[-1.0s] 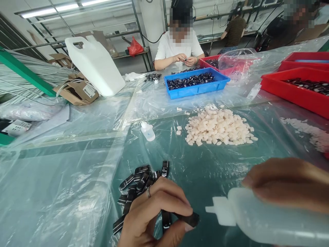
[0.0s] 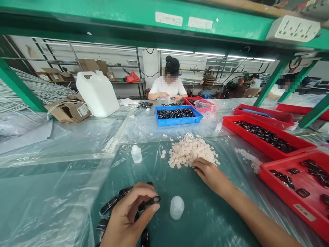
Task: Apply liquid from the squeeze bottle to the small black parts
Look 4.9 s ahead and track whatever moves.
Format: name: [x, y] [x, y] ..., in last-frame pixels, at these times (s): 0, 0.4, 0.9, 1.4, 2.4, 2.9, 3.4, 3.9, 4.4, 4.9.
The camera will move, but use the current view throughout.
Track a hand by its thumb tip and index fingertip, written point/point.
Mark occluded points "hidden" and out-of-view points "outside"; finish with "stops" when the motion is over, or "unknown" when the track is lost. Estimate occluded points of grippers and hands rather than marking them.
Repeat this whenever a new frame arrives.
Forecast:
small black plastic part: [152, 201] [152, 206] [145, 218] [141, 220] [139, 227] [143, 226] [147, 226] [151, 226] [151, 227] [145, 216]
small whitish insert: hidden hidden [159, 205] [149, 211] hidden hidden hidden [160, 222] [161, 224] [155, 210]
left hand: [159, 198]/[156, 200] [157, 200]/[157, 207] [151, 213]/[155, 218] [148, 219]/[150, 222] [153, 217]/[153, 217] unknown
right hand: [194, 168]/[191, 168] [193, 169]/[193, 171] [158, 215]/[155, 210] [155, 215]/[142, 214] [232, 169]/[223, 163] [240, 156]/[241, 152] [236, 149]/[236, 147] [236, 148]/[236, 148] [235, 147]/[235, 147] [189, 164]/[188, 166]

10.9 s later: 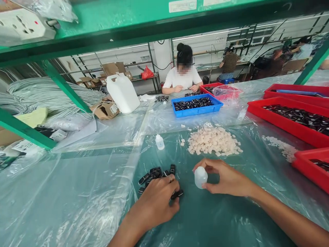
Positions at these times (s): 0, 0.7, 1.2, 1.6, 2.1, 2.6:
translucent squeeze bottle: [201, 178] [204, 173] [211, 180] [212, 182] [215, 175] [219, 167]
small black plastic part: [177, 194] [175, 176] [180, 177] [182, 178] [183, 177] [176, 176]
left hand: [174, 199]/[178, 200] [178, 176]/[186, 176] [182, 177]/[188, 175] [186, 177]/[190, 177] [185, 177]/[190, 173] [175, 174]/[184, 181]
right hand: [203, 186]/[199, 177] [205, 181]/[199, 165] [215, 192]/[206, 173] [212, 203]/[206, 182] unknown

